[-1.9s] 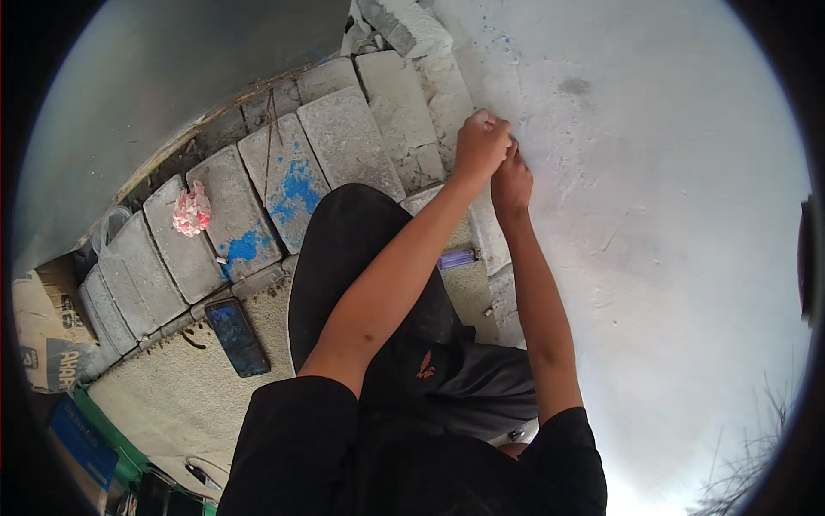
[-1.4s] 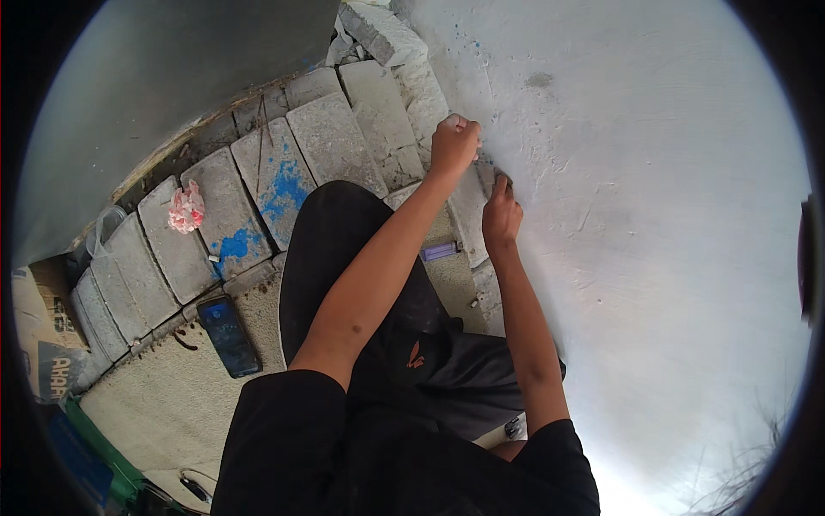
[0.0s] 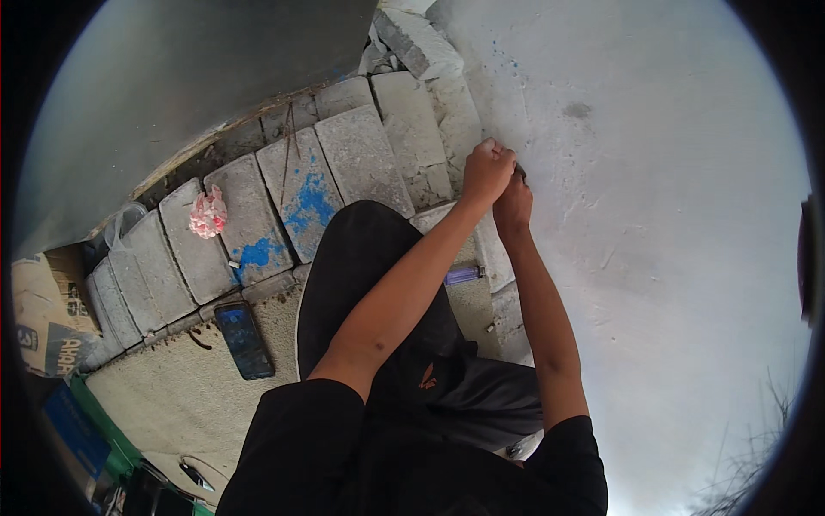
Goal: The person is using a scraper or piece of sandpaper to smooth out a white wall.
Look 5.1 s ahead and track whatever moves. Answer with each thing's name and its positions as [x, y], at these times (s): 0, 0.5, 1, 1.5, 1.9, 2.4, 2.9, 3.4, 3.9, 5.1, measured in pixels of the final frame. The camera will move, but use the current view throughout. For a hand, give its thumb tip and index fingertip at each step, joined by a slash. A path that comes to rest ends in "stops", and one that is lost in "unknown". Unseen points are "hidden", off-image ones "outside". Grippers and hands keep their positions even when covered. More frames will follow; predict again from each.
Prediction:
dusty reddish-brown sandpaper piece: [520, 172] [538, 214] [526, 189] [519, 184] [535, 212] [514, 171] [524, 219] [507, 163] [525, 224] [527, 191]
right hand: [502, 183]/[509, 167] [530, 227]/[536, 211] [515, 202]/[521, 186] [512, 194]/[517, 181] [529, 222]/[533, 205] [499, 181]/[502, 170] [520, 231]/[523, 218] [493, 176]/[500, 159] [518, 240]/[526, 219] [519, 201]/[524, 185]

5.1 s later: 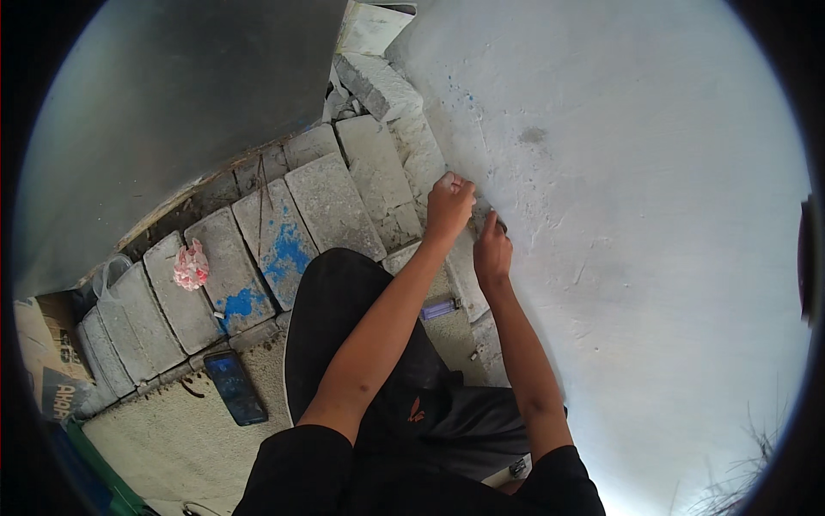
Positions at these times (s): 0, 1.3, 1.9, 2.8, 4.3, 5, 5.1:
dusty reddish-brown sandpaper piece: [496, 221] [482, 202] [493, 218] [497, 221] [507, 247] [477, 340] [476, 334]
left hand: [469, 183]/[469, 187] [470, 180]/[471, 184] [469, 179]/[468, 183] [468, 179]/[468, 181] [464, 180]/[462, 183] [473, 355]/[472, 344] [462, 345]/[465, 334]
right hand: [489, 232]/[493, 216] [472, 217]/[474, 202] [485, 234]/[488, 212] [489, 235]/[493, 211] [502, 262]/[505, 249] [481, 346]/[484, 331] [487, 342]/[493, 327]

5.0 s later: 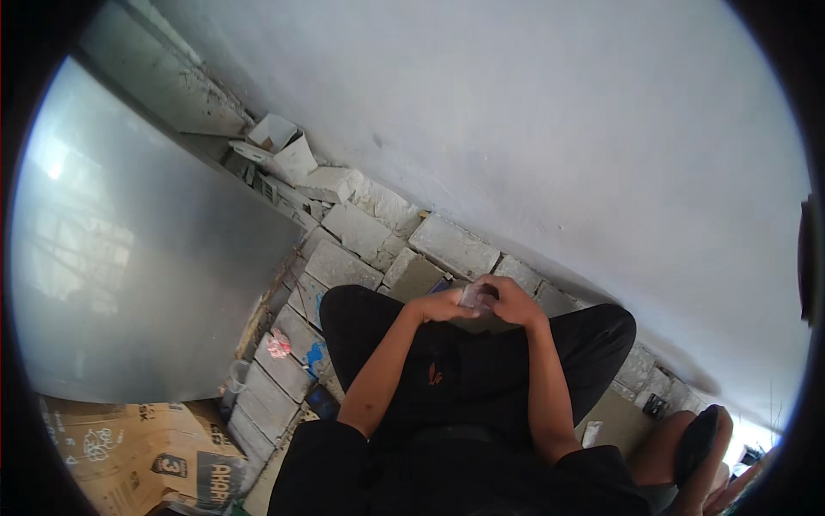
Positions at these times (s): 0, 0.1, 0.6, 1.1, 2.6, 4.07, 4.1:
dusty reddish-brown sandpaper piece: [478, 297] [478, 293] [421, 202] [434, 206] stops
left hand: [480, 311]/[488, 304] [475, 308]/[482, 299] [437, 200]/[430, 197] [438, 201]/[443, 203] [447, 208]/[434, 204] [446, 209]/[442, 206] [445, 209]/[441, 206]
right hand: [481, 300]/[475, 286] [485, 293]/[483, 279] [490, 275]/[492, 270] [496, 283]/[498, 276] [488, 294]/[489, 289] stops

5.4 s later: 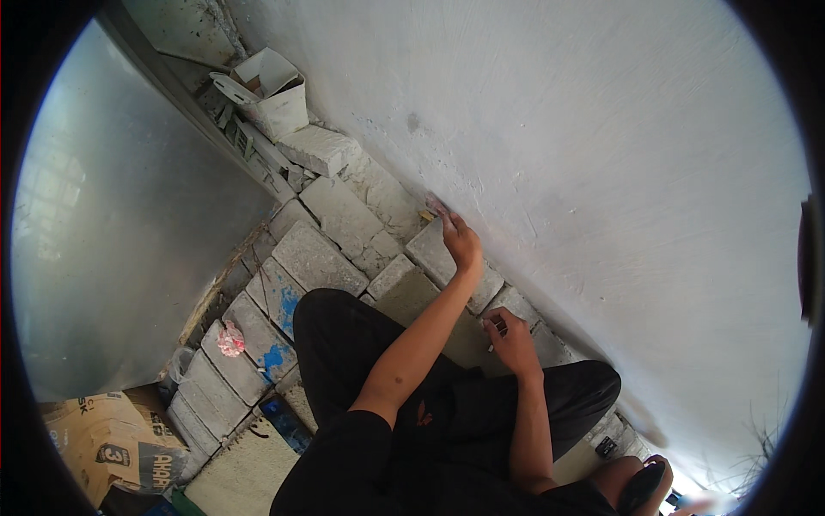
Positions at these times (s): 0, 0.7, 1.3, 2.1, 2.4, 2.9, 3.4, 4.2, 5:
left hand: [454, 212]/[443, 205] [456, 211]/[438, 199] [462, 213]/[446, 205] [462, 219]/[448, 210] [475, 220]/[454, 202] [460, 216]/[440, 200] [447, 205]/[433, 197] [452, 207]/[436, 197] [472, 222]/[450, 208]
right hand: [490, 323]/[490, 318] [488, 324]/[489, 318] [489, 326]/[489, 320] [489, 327]/[489, 321] [490, 327]/[491, 321] [485, 327]/[485, 321] [487, 329]/[488, 322] [490, 327]/[490, 321] [423, 424]/[426, 424]

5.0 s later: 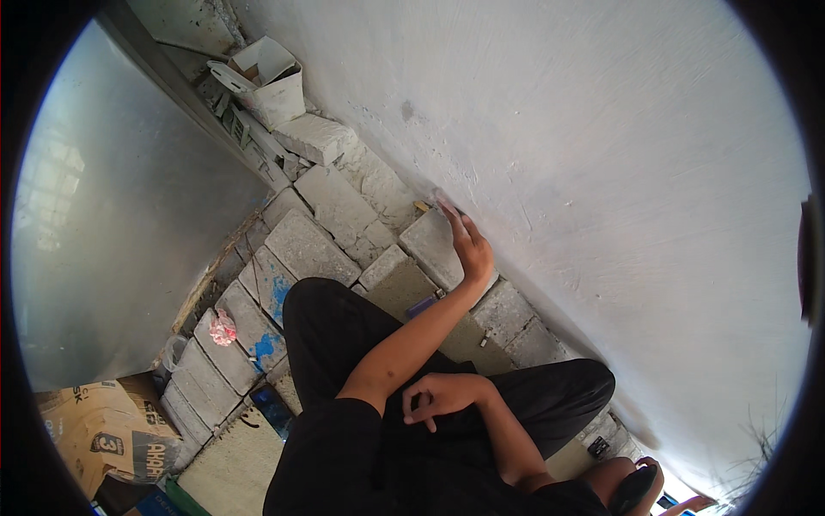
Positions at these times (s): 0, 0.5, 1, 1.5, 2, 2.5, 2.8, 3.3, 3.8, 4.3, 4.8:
dusty reddish-brown sandpaper piece: [446, 204] [422, 192] [436, 204] [433, 212] [428, 206] [433, 208] [436, 207] [421, 195] [429, 200] [449, 207] [435, 273]
left hand: [465, 213]/[443, 198] [440, 197]/[424, 188] [449, 205]/[434, 197] [439, 217]/[424, 205] [430, 209]/[424, 201] [436, 213]/[428, 205] [436, 212]/[433, 204] [428, 201]/[420, 193] [437, 207]/[432, 197] [454, 209]/[439, 196] [425, 266]/[429, 260]
right hand: [411, 418]/[414, 418] [407, 400]/[409, 406] [406, 394]/[409, 401] [405, 390]/[404, 400] [402, 387]/[407, 397] [403, 388]/[409, 397] [403, 387]/[408, 396] [405, 383]/[409, 394] [406, 383]/[409, 394] [412, 377]/[414, 387] [461, 320]/[453, 316]

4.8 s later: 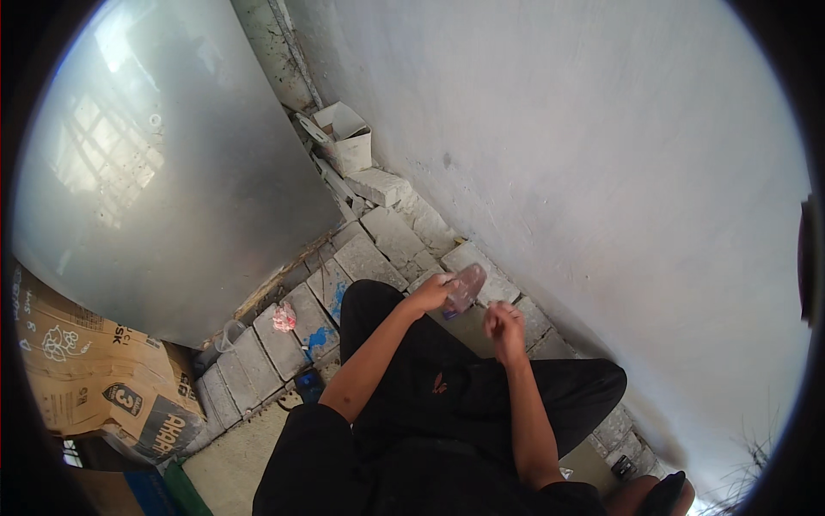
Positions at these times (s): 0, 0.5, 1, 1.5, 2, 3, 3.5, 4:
dusty reddish-brown sandpaper piece: [465, 285] [468, 315] [466, 279] [481, 242] [475, 237] [466, 233] [488, 250] [477, 237]
cigarette: [485, 306] [461, 299] hidden hidden hidden hidden hidden hidden
left hand: [458, 277]/[461, 276] [469, 307]/[474, 303] [429, 235]/[428, 236] [420, 220]/[423, 225] stops
right hand: [483, 313]/[477, 312] [481, 314]/[481, 306] [468, 293]/[466, 284] [482, 262]/[471, 244] [474, 255]/[466, 237] [467, 249]/[458, 233] [494, 270]/[483, 252] [478, 254]/[469, 237]

